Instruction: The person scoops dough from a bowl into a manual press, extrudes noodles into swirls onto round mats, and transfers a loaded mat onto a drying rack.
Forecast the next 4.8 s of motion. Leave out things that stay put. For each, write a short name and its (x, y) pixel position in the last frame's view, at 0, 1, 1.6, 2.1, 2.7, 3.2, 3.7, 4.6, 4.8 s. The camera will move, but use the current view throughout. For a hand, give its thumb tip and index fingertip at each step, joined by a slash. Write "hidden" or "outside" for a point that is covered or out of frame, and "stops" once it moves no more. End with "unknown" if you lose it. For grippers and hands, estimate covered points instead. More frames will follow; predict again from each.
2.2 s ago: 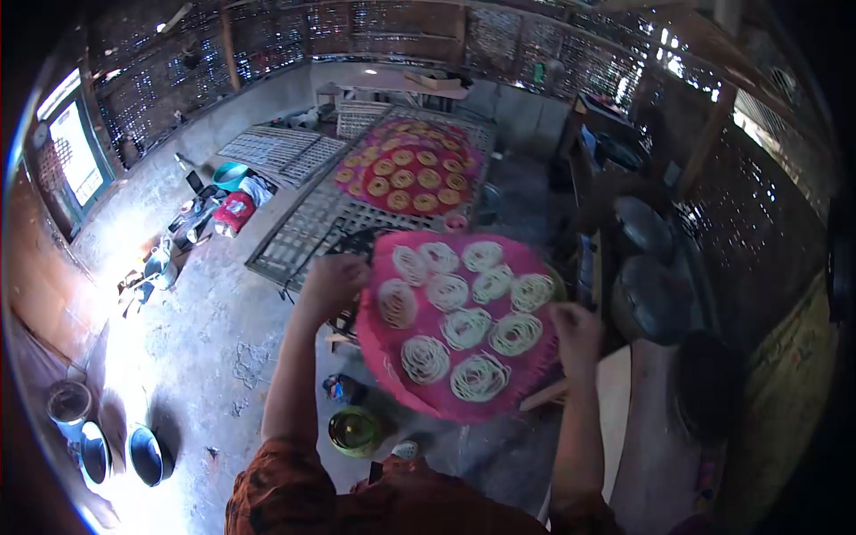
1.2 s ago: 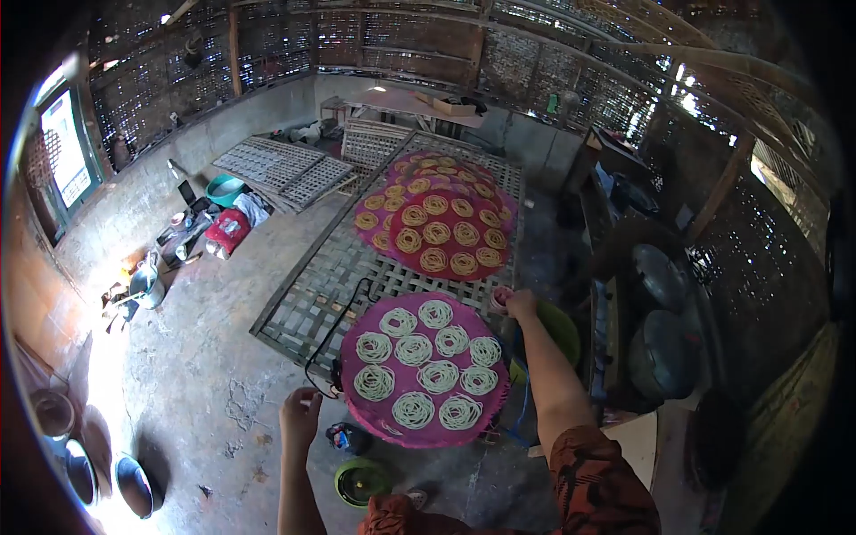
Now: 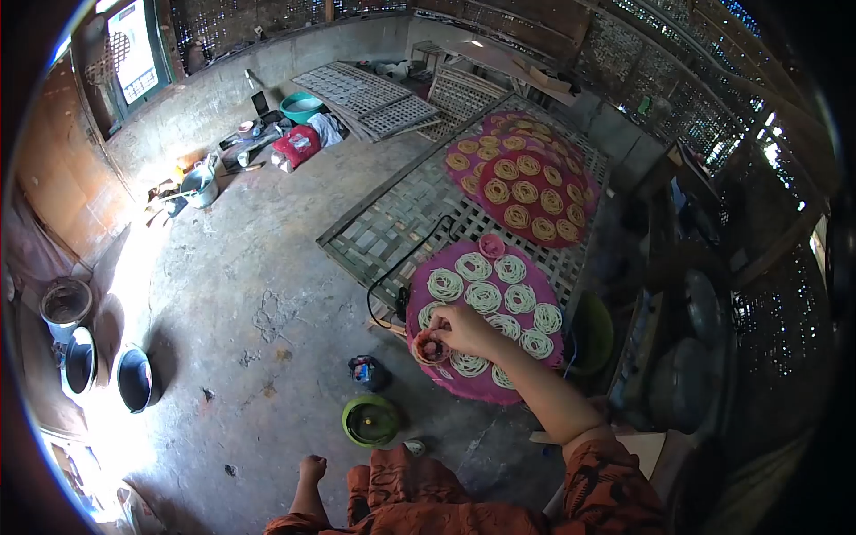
dark round woven bamboo tray: (701, 485) (701, 485) (701, 486) (714, 450) (502, 315) (492, 317) (553, 352) hidden hidden
left hand: (323, 459)/(323, 463) (366, 436)/(364, 443) (496, 455)/(486, 452) (411, 458)/(407, 455) (351, 461)/(347, 459) (337, 462)/(338, 466) (396, 445)/(388, 436) outside unknown
right hand: (435, 335)/(434, 328) (676, 405)/(676, 405) (700, 498)/(711, 498) (714, 474)/(724, 466) (533, 340)/(534, 315) (521, 339)/(520, 317) (610, 481)/(614, 480) unknown

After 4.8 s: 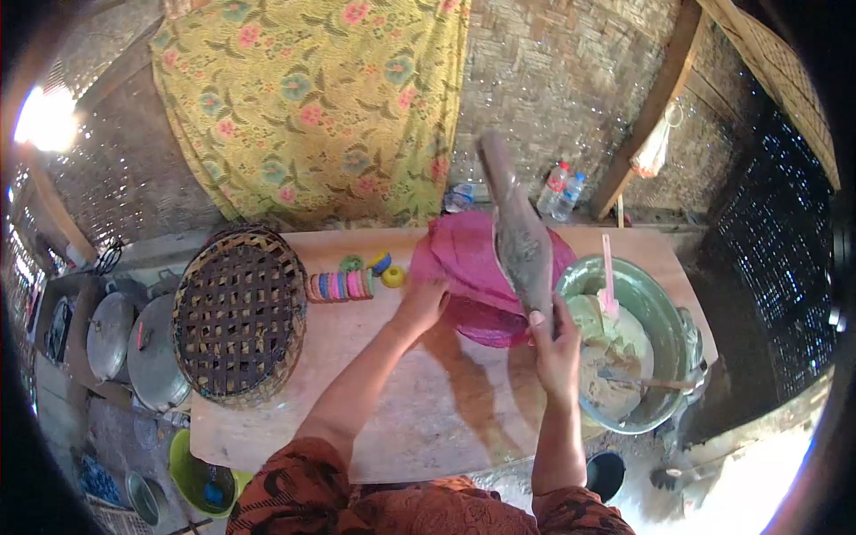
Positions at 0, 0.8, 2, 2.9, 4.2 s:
pink round mesh mat: (484, 265) (412, 389) stops
wooden press handle with brass barrel: (522, 254) (312, 467) (593, 408) (337, 435) (693, 277)
wooden press plunger: (522, 238) (319, 449) (676, 326) (398, 434) hidden
wooden-handled dough spatula: (647, 383) (647, 383) hidden (634, 400) (725, 270)
left hand: (448, 305)/(450, 295) (353, 501)/(364, 459) (596, 387)/(600, 344) (361, 422)/(326, 395) (694, 294)/(702, 267)
right hand: (534, 315)/(543, 295) (416, 515)/(413, 500) (712, 312)/(698, 305) (643, 399)/(636, 392) (723, 347)/(745, 310)

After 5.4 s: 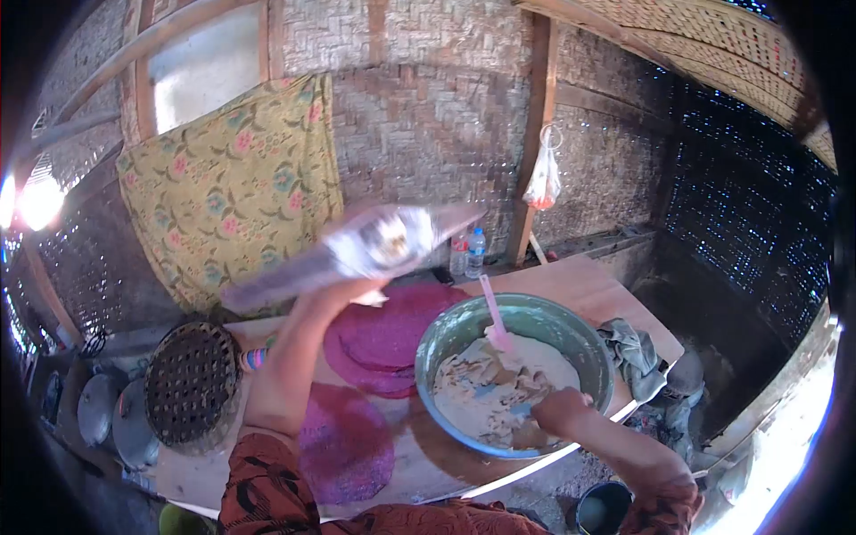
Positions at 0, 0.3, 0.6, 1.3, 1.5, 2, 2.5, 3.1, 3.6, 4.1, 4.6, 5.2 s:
wooden press handle with brass barrel: (385, 242) (261, 302) (259, 399) (232, 472) (208, 473) (245, 460) (225, 454) (235, 461) (241, 446) (266, 458) (274, 463) (310, 456)
wooden press plunger: hidden (354, 404) (372, 382) (226, 448) (254, 441) (255, 436) (233, 437) (240, 442) (250, 430) (275, 445) (283, 450) (320, 444)
wooden-handled dough spatula: (535, 415) (552, 405) stops
left hand: (392, 251)/(383, 229) (269, 290)/(277, 284) (261, 391)/(249, 383) (240, 511)/(257, 490) (205, 500)/(225, 459) (212, 370)/(229, 372) (192, 378)/(201, 381) (201, 387)/(211, 389) (200, 360)/(208, 370) (232, 378)/(242, 387) (236, 381)/(246, 392) (268, 371)/(278, 387)
right hand: (548, 412)/(538, 405) (423, 396)/(365, 423) (393, 397)/(355, 417) (224, 492)/(253, 449) (266, 516)/(266, 514) (278, 471)/(284, 492) (249, 469)/(268, 491) (251, 476)/(273, 496) (273, 456)/(290, 478) (293, 467)/(312, 497) (299, 470)/(318, 498) (348, 465)/(357, 492)

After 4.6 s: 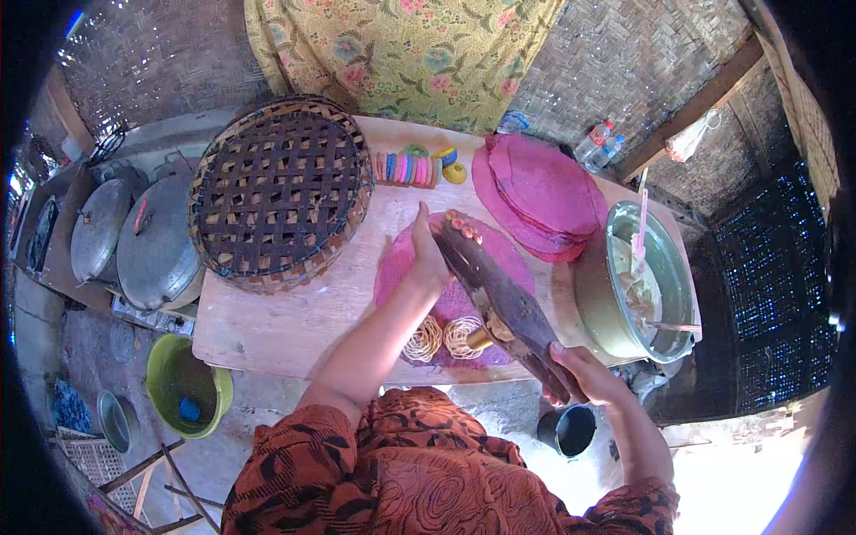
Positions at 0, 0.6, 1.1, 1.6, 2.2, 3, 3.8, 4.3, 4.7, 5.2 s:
wooden press handle with brass barrel: (494, 328) (524, 319) (551, 320) (538, 319) (433, 279) (409, 270) (432, 252) (478, 366) (577, 312) (712, 220)
wooden press plunger: (518, 312) (545, 307) (565, 308) (550, 310) (446, 264) (420, 251) (453, 226) (468, 357) (697, 300) (723, 240)
left hand: (423, 198)/(446, 217) (472, 196)/(491, 221) (487, 204)/(508, 226) (485, 212)/(498, 234) (358, 157)/(371, 181) (304, 169)/(318, 192) (282, 154)/(342, 141) (502, 376)/(514, 352) (564, 355)/(575, 342) (713, 229)/(719, 204)
right hand: (555, 343)/(542, 374) (576, 336)/(557, 365) (598, 332)/(586, 365) (578, 337)/(572, 364) (490, 279)/(483, 321) (462, 257)/(479, 300) (517, 240)/(508, 276) (509, 316)/(498, 294) (672, 317)/(695, 280) (731, 269)/(714, 259)

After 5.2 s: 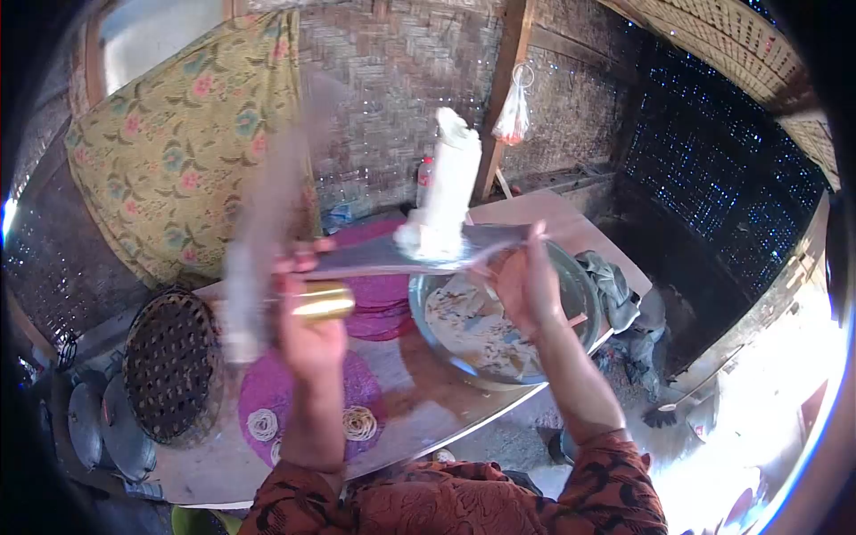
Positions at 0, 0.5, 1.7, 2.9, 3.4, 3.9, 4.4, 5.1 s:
wooden press handle with brass barrel: (254, 297) (148, 332) (514, 261) (529, 249) (518, 255) (518, 217) (494, 204) (304, 248)
wooden press plunger: (431, 246) (244, 349) (396, 247) (432, 241) (419, 244) (422, 256) (401, 244) (418, 345)
wooden-handled dough spatula: (572, 322) (549, 310) (539, 266) (544, 263) (543, 265) (522, 210) (507, 258) (562, 332)
left hand: (288, 293)/(284, 259) (181, 310)/(170, 302) (500, 248)/(495, 237) (528, 254)/(529, 230) (513, 256)/(512, 228) (519, 224)/(510, 199) (496, 204)/(486, 192) (324, 245)/(326, 236)
right hand: (535, 244)/(508, 247) (576, 311)/(557, 308) (582, 274)/(571, 256) (605, 276)/(596, 254) (604, 278)/(592, 259) (560, 269)/(564, 239) (553, 293)/(547, 267) (477, 335)/(415, 376)

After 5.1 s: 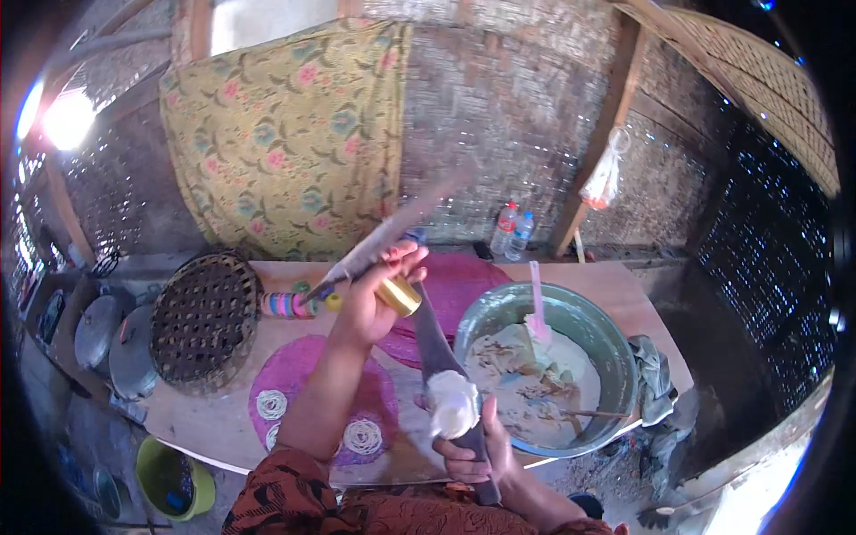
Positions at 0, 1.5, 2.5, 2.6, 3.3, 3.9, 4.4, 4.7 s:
wooden press handle with brass barrel: (368, 262) (248, 398) (290, 368) (280, 363) (279, 378) (324, 375) (321, 363) (319, 375)
wooden press plunger: (448, 388) (265, 377) (304, 347) (296, 345) (295, 358) (341, 355) (336, 349) (336, 360)
left hand: (388, 265)/(393, 257) (253, 434)/(268, 410) (254, 292)/(270, 295) (245, 286)/(258, 289) (243, 296)/(258, 301) (291, 292)/(304, 299) (285, 284)/(295, 293) (283, 292)/(296, 303)
right hand: (509, 395)/(435, 415) (259, 416)/(285, 381) (317, 368)/(324, 394) (313, 368)/(318, 393) (311, 379)/(315, 413) (358, 370)/(361, 403) (357, 369)/(366, 407) (356, 378)/(360, 414)

